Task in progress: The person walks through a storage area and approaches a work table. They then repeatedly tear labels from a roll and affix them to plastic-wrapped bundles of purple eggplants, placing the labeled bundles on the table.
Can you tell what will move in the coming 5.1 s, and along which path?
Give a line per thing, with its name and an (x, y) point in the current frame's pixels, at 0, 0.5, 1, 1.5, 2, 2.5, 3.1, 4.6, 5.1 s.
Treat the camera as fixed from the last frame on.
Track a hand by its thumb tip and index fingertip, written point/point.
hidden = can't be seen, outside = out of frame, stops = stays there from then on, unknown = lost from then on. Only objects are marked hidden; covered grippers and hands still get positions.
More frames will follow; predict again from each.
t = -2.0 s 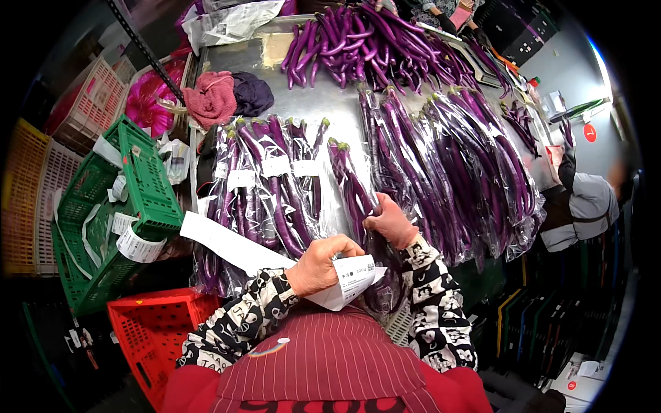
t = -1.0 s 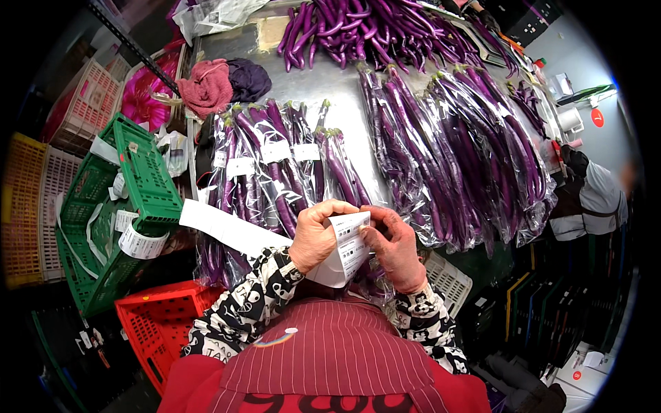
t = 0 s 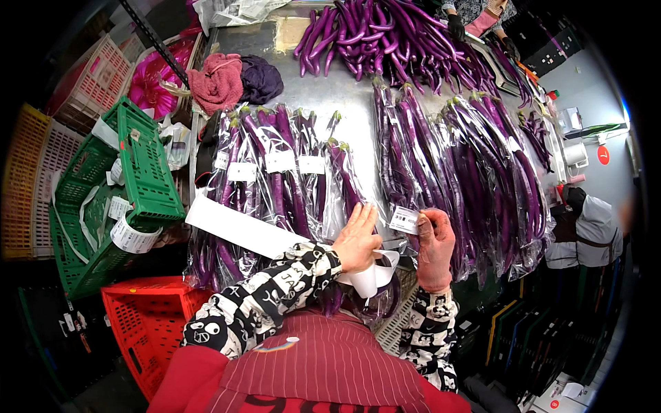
long white label strip: (299, 246) (297, 248) (289, 246) (289, 246) (286, 244) (282, 225) (286, 262) (276, 250) (284, 273)
wrapped eggplant bundle: (356, 212) (356, 212) (356, 212) (356, 212) (341, 216) (337, 215) (341, 235) (341, 235) hidden
wrapped eggplant bundle: (429, 170) (429, 170) (429, 170) (429, 170) (429, 170) (430, 174) (390, 185) (334, 233) (334, 233)
small white printed label: (405, 220) (378, 203) (362, 195) (354, 195) (343, 191) (340, 183) (342, 183) hidden hidden
small white printed label: hidden hidden hidden hidden hidden hidden (336, 324) (378, 199) (341, 182)
left hand: (373, 252)/(373, 244) (369, 246)/(367, 241) (378, 249)/(380, 247) (370, 246)/(384, 228) (358, 243)/(363, 233) (343, 236)/(349, 228) (344, 317)/(350, 308) (329, 252)/(330, 248) (316, 239)/(314, 228)
right hand: (422, 218)/(420, 218) (389, 193)/(389, 195) (371, 186)/(372, 187) (356, 192)/(383, 176) (335, 202)/(358, 190) (436, 212)/(460, 204) (390, 241)/(401, 235) (390, 197)/(388, 193) (353, 175)/(349, 175)

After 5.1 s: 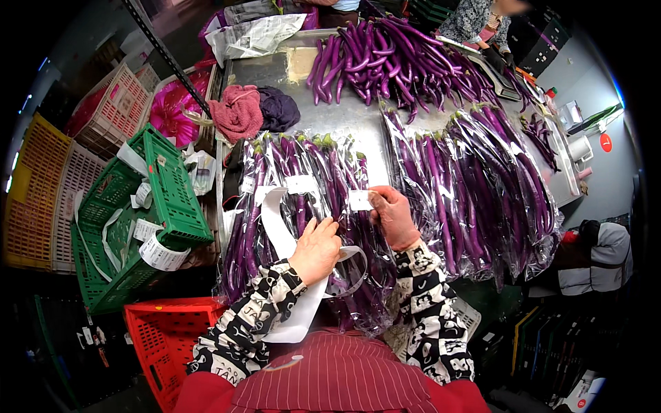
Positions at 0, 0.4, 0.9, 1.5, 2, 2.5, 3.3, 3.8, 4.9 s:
long white label strip: (310, 289) (308, 292) (335, 277) (332, 286) (302, 305) (317, 291) (317, 276) (335, 263) (336, 259)
wrapped eggplant bundle: (409, 184) (409, 184) (409, 184) (418, 182) (348, 223) (338, 218) (338, 218) (346, 211) (351, 206)
small white printed label: (360, 200) (340, 197) (344, 196) (347, 197) hidden hidden hidden hidden hidden
small white printed label: hidden hidden hidden (353, 263) (316, 292) (331, 265) (337, 182) stops
left hand: (340, 255)/(338, 246) (338, 256)/(334, 248) (367, 230)/(357, 223) (352, 255)/(351, 257) (320, 282)/(325, 276) (329, 252)/(331, 254) (322, 254)/(313, 255) (346, 222)/(340, 222) (343, 224)/(338, 223)
right hand: (371, 193)/(368, 193) (345, 190)/(358, 176) (390, 196)/(405, 182) (416, 202)/(418, 188) (366, 278)/(361, 250) (369, 262)/(374, 233) (348, 172)/(348, 173) (360, 186)/(376, 176) (454, 198)/(457, 197)

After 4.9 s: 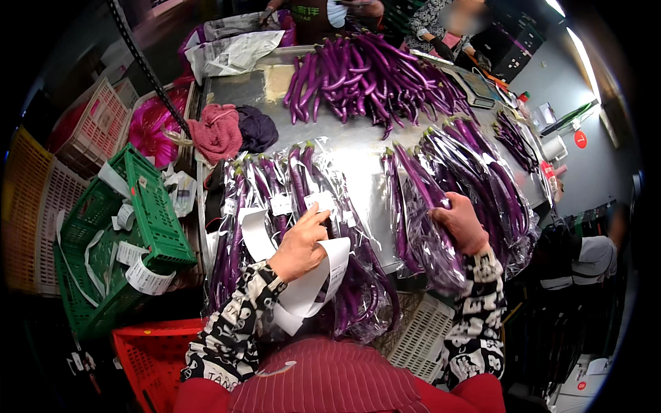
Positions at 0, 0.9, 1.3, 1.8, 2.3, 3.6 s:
long white label strip: (320, 277) (289, 300) (280, 305) (276, 308) (283, 311) (265, 278)
wrapped eggplant bundle: (429, 217) (268, 258) stops
small white printed label: hidden (310, 278) (294, 279) (286, 281) (287, 228) hidden
left hand: (325, 243)/(320, 241) (293, 266)/(292, 273) (284, 266)/(286, 266) (288, 277)/(286, 277) (285, 288)/(281, 285) (225, 225)/(249, 191)
right hand: (431, 211)/(433, 210) (327, 264)/(328, 246) (297, 278)/(301, 259) (299, 272)/(298, 261) (289, 218)/(294, 217) (350, 256)/(341, 242)

